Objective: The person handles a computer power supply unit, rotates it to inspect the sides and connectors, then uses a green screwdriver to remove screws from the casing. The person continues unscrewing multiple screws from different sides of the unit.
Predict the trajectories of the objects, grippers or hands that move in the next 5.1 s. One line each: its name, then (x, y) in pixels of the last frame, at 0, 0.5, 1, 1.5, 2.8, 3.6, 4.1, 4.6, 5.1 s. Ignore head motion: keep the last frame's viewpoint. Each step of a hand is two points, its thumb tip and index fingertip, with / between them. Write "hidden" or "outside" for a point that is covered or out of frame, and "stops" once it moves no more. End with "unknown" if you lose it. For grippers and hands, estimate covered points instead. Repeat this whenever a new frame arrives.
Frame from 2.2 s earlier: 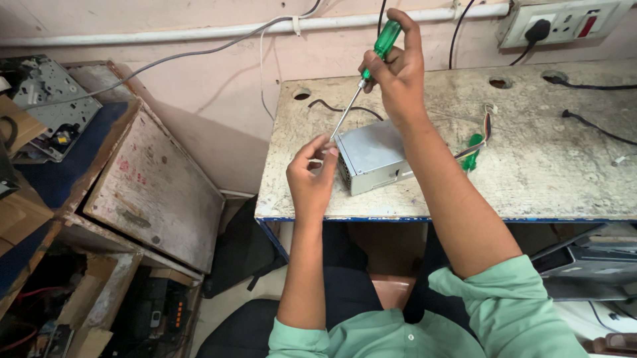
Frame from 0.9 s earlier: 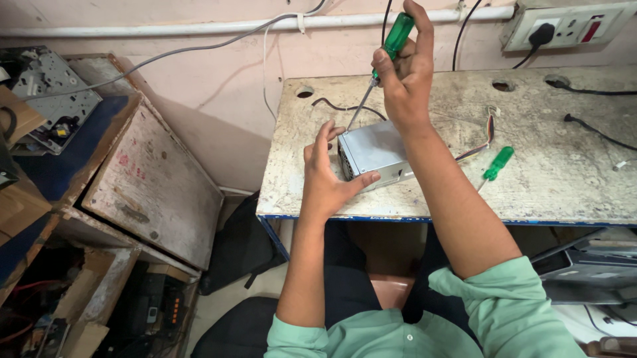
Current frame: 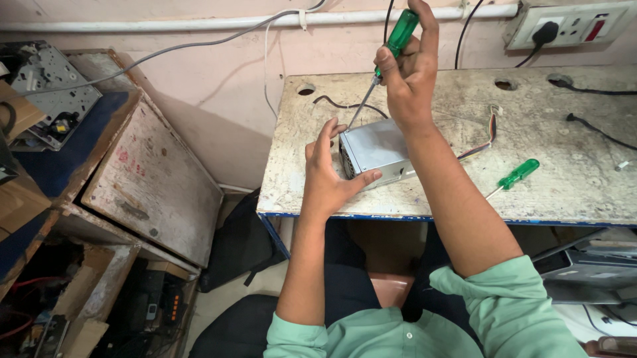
green-handled screwdriver: (382, 67) (383, 67) (383, 68) (382, 68) (347, 62) (347, 71) (336, 70) (336, 69) (329, 74)
right hand: (380, 47)/(415, 11) (380, 48)/(416, 12) (382, 50)/(416, 14) (380, 51)/(415, 15) (335, 45)/(343, 3) (330, 32)/(331, 5) (322, 29)/(317, 14) (322, 37)/(319, 2) (316, 39)/(305, 21)

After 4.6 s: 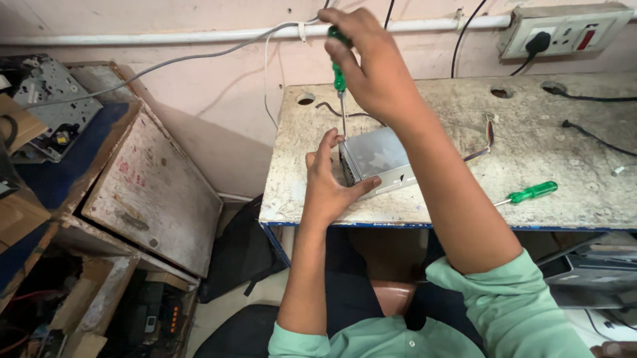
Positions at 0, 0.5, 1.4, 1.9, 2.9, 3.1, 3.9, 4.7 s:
green-handled screwdriver: (339, 82) (333, 86) (329, 59) (331, 84) (359, 79) (359, 79) (362, 77) (368, 75)
right hand: (325, 51)/(323, 17) (319, 53)/(309, 36) (296, 55)/(311, 28) (308, 49)/(305, 29) (359, 34)/(356, 16) (356, 34)/(356, 14) (373, 33)/(365, 21) (372, 29)/(380, 19)

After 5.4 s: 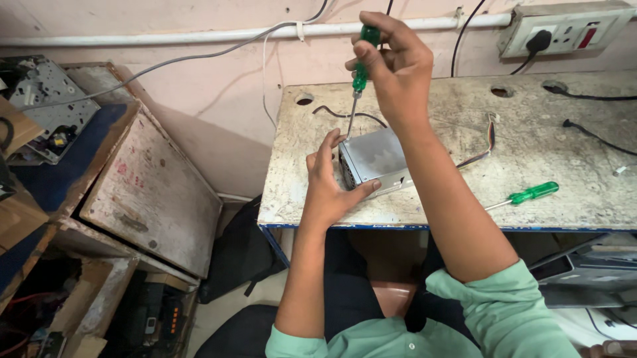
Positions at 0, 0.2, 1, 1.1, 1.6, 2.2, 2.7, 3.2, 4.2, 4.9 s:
green-handled screwdriver: (359, 82) (354, 86) (367, 75) (368, 75) (372, 86) (385, 83) (384, 83) (388, 85) (364, 77) (355, 83)
right hand: (356, 46)/(364, 16) (350, 55)/(353, 25) (381, 41)/(381, 20) (375, 39)/(383, 19) (372, 56)/(384, 27) (415, 46)/(414, 24) (411, 51)/(411, 26) (416, 53)/(416, 28) (358, 38)/(368, 14) (358, 51)/(359, 22)

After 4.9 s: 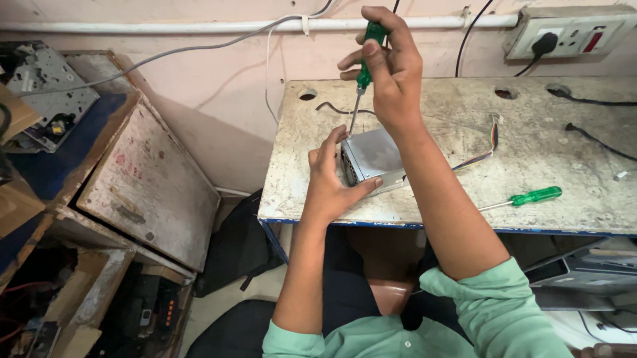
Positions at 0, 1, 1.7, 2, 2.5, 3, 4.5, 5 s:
green-handled screwdriver: (363, 78) (350, 80) (348, 82) (367, 82) (353, 79) (351, 88) (350, 72) (352, 86)
left hand: (379, 186)/(342, 128) (379, 186)/(345, 131) (380, 187)/(346, 130) (379, 187)/(347, 131) (379, 186)/(334, 123) (379, 186)/(333, 125) (377, 186)/(330, 126) (380, 199)/(343, 130)
right hand: (367, 46)/(369, 16) (338, 49)/(340, 15) (331, 68)/(333, 25) (359, 53)/(365, 22) (338, 55)/(341, 19) (332, 70)/(337, 32) (324, 56)/(329, 27) (324, 32)/(330, 45)

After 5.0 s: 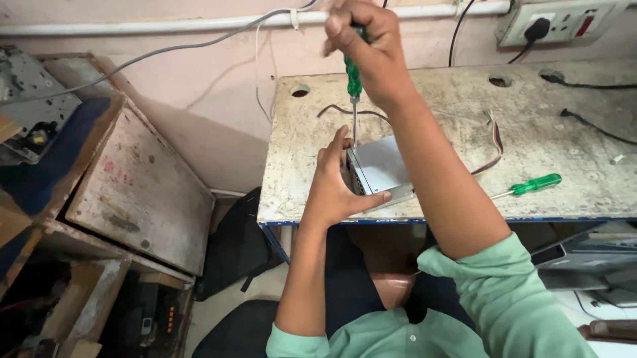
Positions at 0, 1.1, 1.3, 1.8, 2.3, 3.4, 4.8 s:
left hand: (384, 198)/(343, 128) (388, 199)/(353, 141) (387, 197)/(354, 143) (387, 197)/(355, 143) (343, 125)/(356, 116) (357, 127)/(358, 121) (361, 127)/(362, 124)
right hand: (324, 28)/(329, 41) (359, 26)/(332, 23) (331, 40)/(318, 37) (341, 29)/(325, 52) (335, 29)/(321, 25) (321, 63)/(327, 33) (368, 24)/(358, 24)

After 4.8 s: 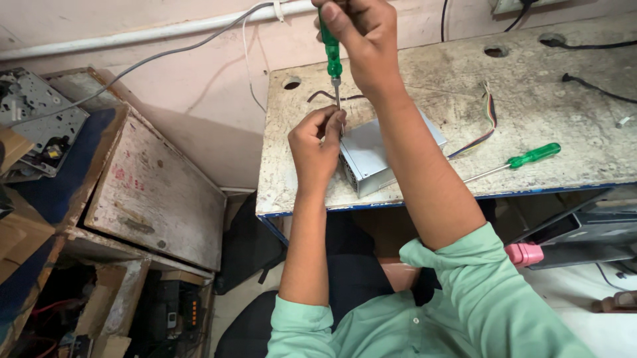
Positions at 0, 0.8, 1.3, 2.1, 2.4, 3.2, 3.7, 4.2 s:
right hand: (327, 10)/(319, 10) (324, 15)/(319, 27) (325, 19)/(318, 16) (326, 23)/(321, 18) (326, 23)/(322, 23) (313, 31)/(318, 13) (306, 39)/(305, 12) (313, 27)/(306, 9)

